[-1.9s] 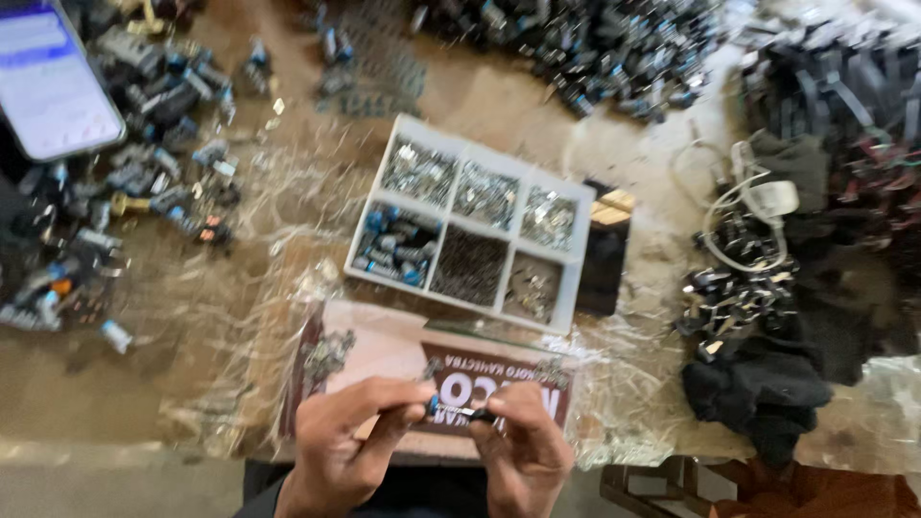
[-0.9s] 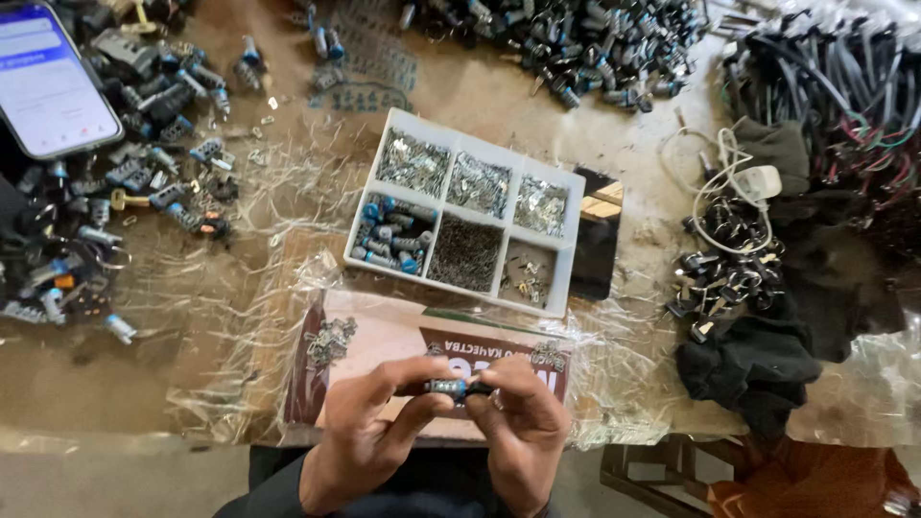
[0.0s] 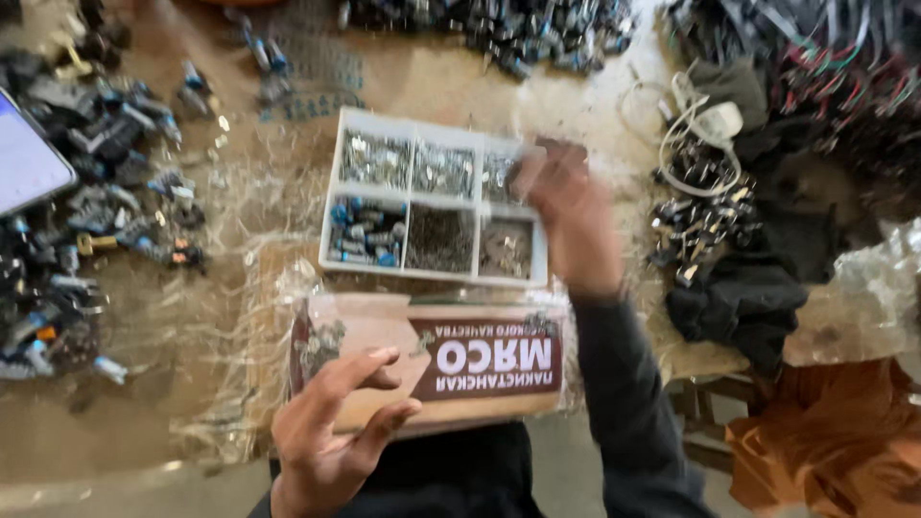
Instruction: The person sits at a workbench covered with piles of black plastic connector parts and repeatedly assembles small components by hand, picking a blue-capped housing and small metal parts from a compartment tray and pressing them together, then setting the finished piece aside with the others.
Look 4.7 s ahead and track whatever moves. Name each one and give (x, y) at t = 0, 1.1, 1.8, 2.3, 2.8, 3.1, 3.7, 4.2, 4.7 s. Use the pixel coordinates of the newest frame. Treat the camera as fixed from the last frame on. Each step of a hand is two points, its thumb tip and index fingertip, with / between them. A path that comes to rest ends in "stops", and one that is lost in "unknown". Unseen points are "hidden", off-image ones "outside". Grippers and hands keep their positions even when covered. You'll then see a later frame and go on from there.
grey lock cylinder with blue cap: hidden hidden hidden hidden (390, 272) (464, 337) (439, 254) (421, 255) (434, 264)
left hand: (416, 399)/(382, 355) (422, 449)/(409, 427) (417, 364)/(415, 330) (355, 286)/(358, 256) (381, 295)/(380, 276) (462, 352)/(462, 322) (429, 277)/(427, 224) (435, 270)/(415, 232) (433, 282)/(422, 239)
right hand: (525, 209)/(514, 168) (465, 429)/(464, 418) (448, 364)/(461, 338) (450, 352)/(459, 338) (455, 341)/(476, 310) (468, 344)/(461, 315) (433, 250)/(438, 233) (441, 246)/(439, 249) (441, 260)/(447, 256)

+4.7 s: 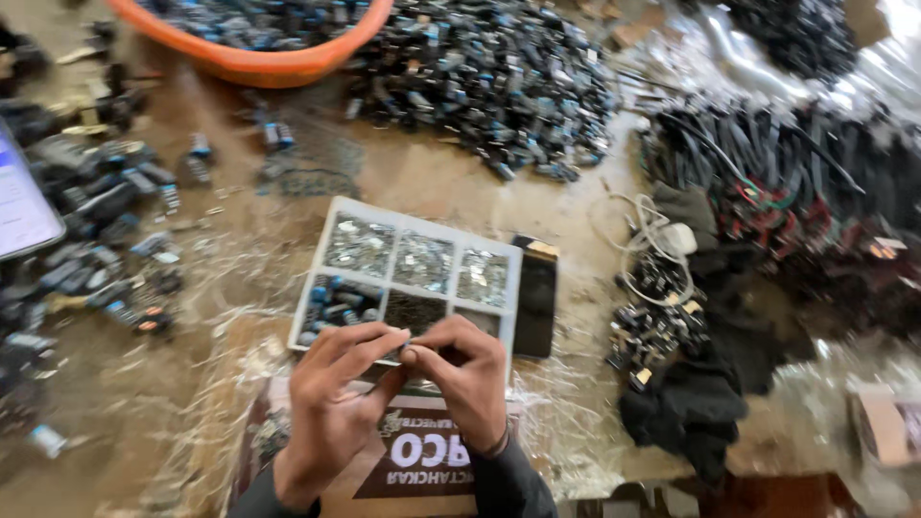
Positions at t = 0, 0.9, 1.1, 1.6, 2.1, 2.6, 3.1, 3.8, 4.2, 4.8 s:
right hand: (412, 348)/(418, 344) (421, 327)/(427, 318) (422, 340)/(419, 336) (419, 354)/(415, 339) (425, 361)/(421, 352) (421, 369)/(419, 356) (413, 320)/(414, 314) (420, 343)/(418, 338) (422, 351)/(420, 342) (415, 314)/(417, 305)

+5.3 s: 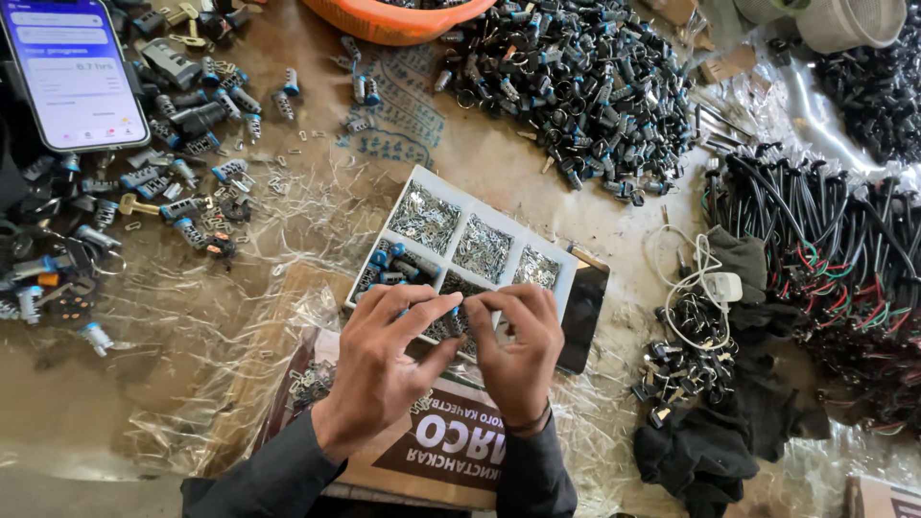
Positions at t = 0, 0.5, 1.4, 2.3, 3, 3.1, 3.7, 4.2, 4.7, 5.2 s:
grey lock cylinder with blue cap: (453, 321) (451, 326) (453, 327) (452, 322) (452, 323) (451, 325) (444, 328) (434, 329) (445, 330) (442, 323)
left hand: (451, 342)/(452, 297) (452, 343)/(456, 302) (451, 349)/(456, 304) (452, 341)/(451, 298) (444, 336)/(451, 300) (441, 338)/(452, 302) (432, 345)/(446, 306) (425, 350)/(438, 311) (432, 342)/(450, 305) (432, 331)/(439, 295)
right hand: (472, 303)/(478, 301) (467, 328)/(468, 327) (462, 308)/(463, 295) (474, 302)/(480, 292) (461, 326)/(463, 318) (461, 327)/(461, 320) (457, 332)/(456, 325) (442, 337)/(444, 326) (448, 329)/(452, 320) (445, 322)/(451, 309)

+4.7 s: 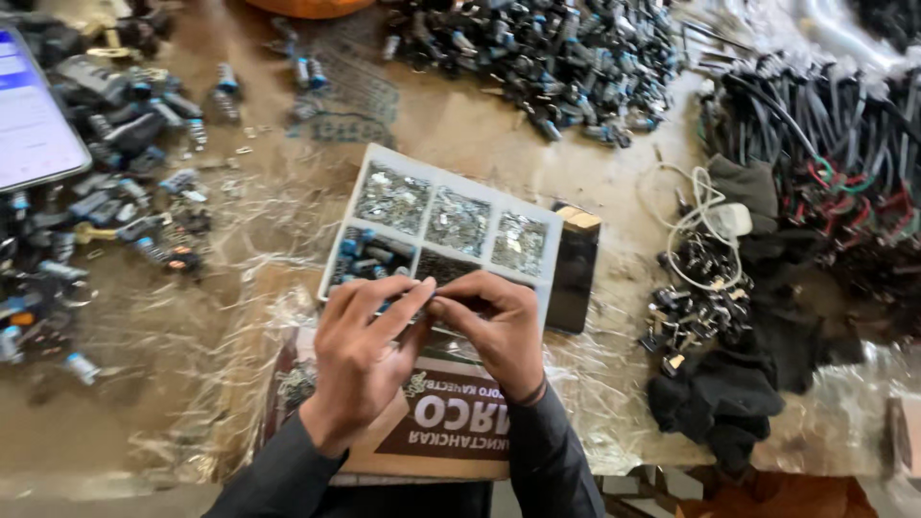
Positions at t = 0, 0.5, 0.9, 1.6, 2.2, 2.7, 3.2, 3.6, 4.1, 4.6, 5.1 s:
right hand: (436, 306)/(438, 296) (428, 299)/(432, 285) (442, 291)/(443, 290) (435, 276)/(440, 271) (435, 275)/(437, 269) (449, 291)/(453, 300) (460, 274)/(464, 264) (467, 279)/(471, 271) (452, 305)/(451, 291) (451, 304)/(451, 293) (452, 310)/(455, 298)

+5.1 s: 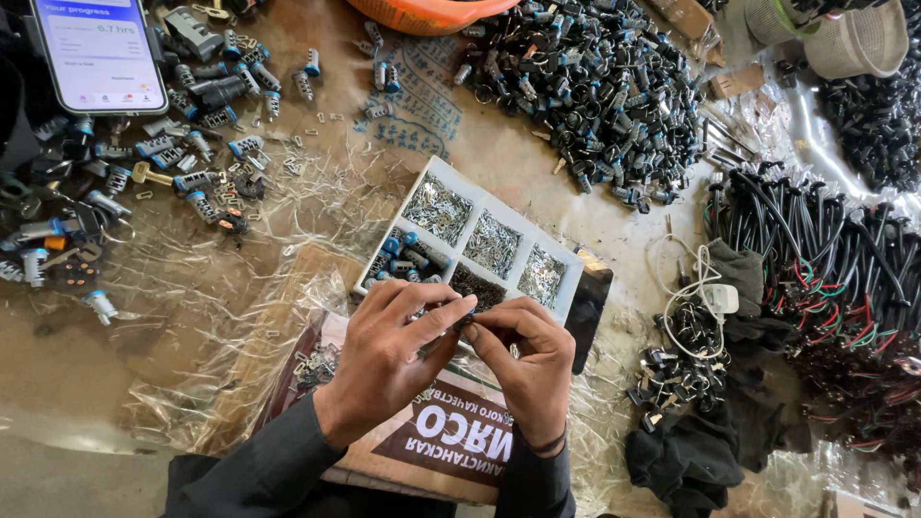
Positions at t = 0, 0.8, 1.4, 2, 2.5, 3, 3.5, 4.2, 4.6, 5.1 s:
grey lock cylinder with blue cap: (466, 319) (464, 316) (463, 314) (434, 328) (406, 326) (400, 313) (402, 340) (440, 513) outside outside
black-headed key: hidden hidden hidden hidden hidden (678, 387) (558, 431) (596, 461) (578, 447) (572, 437)
left hand: (456, 336)/(469, 299) (459, 337)/(477, 296) (459, 331)/(464, 292) (436, 360)/(439, 306) (406, 359)/(410, 305) (402, 339)/(400, 292) (413, 366)/(400, 320) outside/(446, 483) outside/(460, 496) outside/(462, 511)
right hand: (471, 329)/(475, 319) (473, 320)/(478, 316) (496, 305)/(502, 299) (617, 376)/(639, 373) (663, 376)/(670, 380) (659, 391)/(670, 384) (561, 445)/(569, 440) (606, 464)/(613, 470) (568, 432)/(572, 429) outside/(474, 500)

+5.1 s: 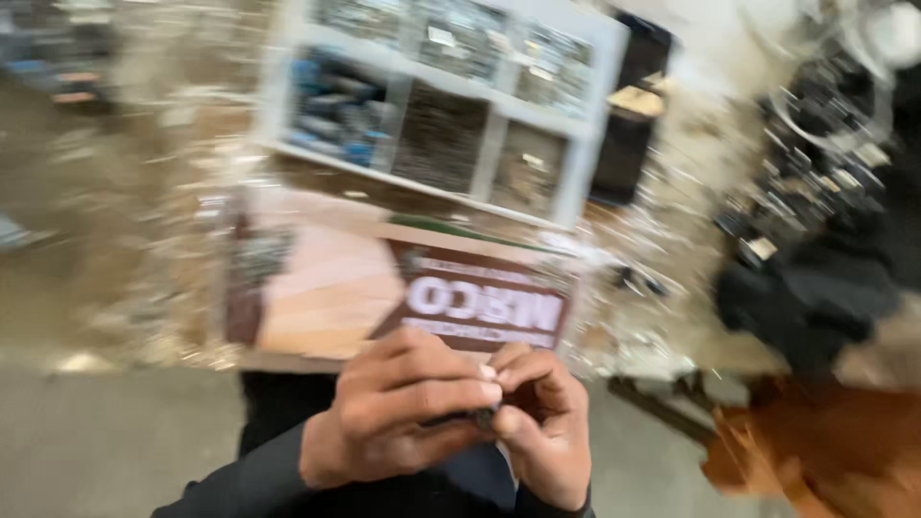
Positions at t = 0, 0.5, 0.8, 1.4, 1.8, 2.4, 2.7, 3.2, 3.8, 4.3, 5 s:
grey lock cylinder with blue cap: (485, 413) (218, 362) (284, 360) (362, 367) (362, 371) (358, 375) (262, 355) (340, 362) (409, 391) (414, 384) (422, 386)
small metal lock wafer: hidden hidden hidden hidden hidden hidden hidden (378, 281) (452, 349) (446, 382) hidden
left hand: (482, 426)/(479, 384) (258, 374)/(183, 342) (309, 376)/(256, 337) (375, 394)/(349, 343) (371, 397)/(348, 343) (364, 394)/(341, 347) (290, 377)/(240, 329) (351, 384)/(326, 337) (410, 410)/(403, 366) (414, 410)/(410, 355) (418, 407)/(421, 357)
right hand: (500, 395)/(510, 366) (320, 343)/(333, 264) (375, 371)/(390, 313) (428, 379)/(436, 369) (411, 364)/(418, 354) (384, 359)/(389, 328) (339, 359)/(345, 306) (371, 366)/(386, 301) (452, 377)/(463, 372) (441, 384)/(467, 378) (445, 369)/(453, 362)

